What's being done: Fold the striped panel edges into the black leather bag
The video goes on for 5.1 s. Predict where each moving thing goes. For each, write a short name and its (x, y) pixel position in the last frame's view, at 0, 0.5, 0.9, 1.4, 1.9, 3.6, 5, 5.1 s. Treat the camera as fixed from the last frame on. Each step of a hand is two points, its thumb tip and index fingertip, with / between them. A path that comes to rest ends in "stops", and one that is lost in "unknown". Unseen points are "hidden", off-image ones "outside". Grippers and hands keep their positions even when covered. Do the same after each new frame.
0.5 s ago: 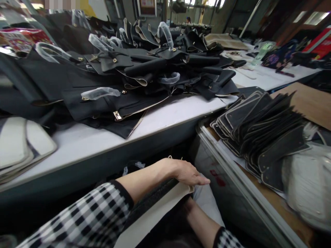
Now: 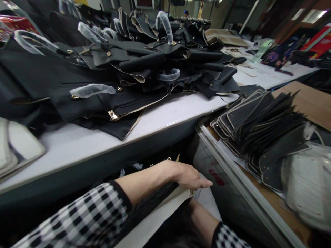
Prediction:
black leather bag with white striped panel: (151, 207) (150, 208) (148, 206) (151, 205) (151, 208) (140, 210) (149, 207) (151, 207)
yellow plastic scraper tool: hidden (216, 213) (201, 207) (195, 207) (189, 204) (194, 184) (177, 154) (177, 152)
left hand: (214, 187)/(198, 192) (214, 197)/(206, 187) (186, 194)/(204, 179) (185, 190)/(201, 184) (185, 189)/(201, 183) (166, 165)/(168, 162) (169, 167)/(169, 157) (169, 167)/(168, 157)

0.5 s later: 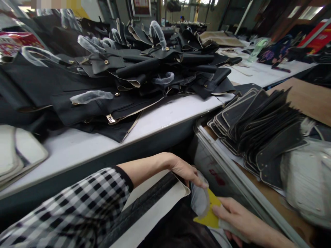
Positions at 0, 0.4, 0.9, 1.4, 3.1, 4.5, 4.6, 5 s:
black leather bag with white striped panel: (147, 207) (146, 205) (149, 205) (149, 208) (138, 209) (146, 206) stops
yellow plastic scraper tool: (211, 210) (195, 204) (190, 204) (184, 201) (189, 182) (174, 154) (173, 152) (177, 151)
left hand: (206, 193)/(201, 184) (180, 191)/(200, 178) (179, 188)/(196, 182) (180, 187)/(196, 181) (161, 164)/(164, 162) (164, 166)/(165, 157) (164, 166)/(164, 157) (166, 167)/(158, 151)
right hand: (212, 206)/(212, 217) (195, 195)/(199, 210) (189, 195)/(193, 212) (182, 190)/(186, 213) (185, 185)/(181, 176) unknown

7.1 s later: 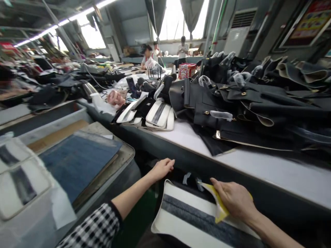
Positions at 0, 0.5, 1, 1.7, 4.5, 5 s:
black leather bag with white striped panel: (204, 222) (193, 214) (188, 213) (191, 215) hidden hidden
yellow plastic scraper tool: (219, 202) (176, 182) (172, 182) (175, 183) hidden (159, 236)
left hand: (183, 166)/(182, 172) (171, 174)/(175, 176) (153, 172)/(160, 173) (165, 188)/(166, 187) unknown
right hand: (214, 181)/(215, 191) (167, 167)/(176, 176) (159, 171)/(171, 176) (160, 175)/(172, 178) unknown

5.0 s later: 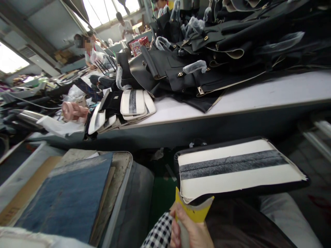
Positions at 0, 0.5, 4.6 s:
black leather bag with white striped panel: hidden (234, 167) (206, 151)
yellow plastic scraper tool: (194, 209) (193, 210) (267, 89)
right hand: (175, 208)/(171, 215) (179, 202)/(171, 216) outside

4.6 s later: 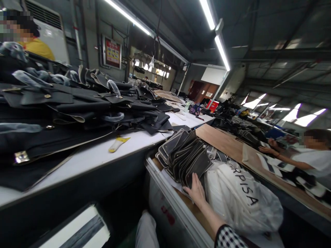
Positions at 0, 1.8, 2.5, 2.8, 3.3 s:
black base panel with white tabs: (199, 172) outside outside outside outside
right hand: (187, 186)/(193, 174) (77, 226)/(85, 223) unknown

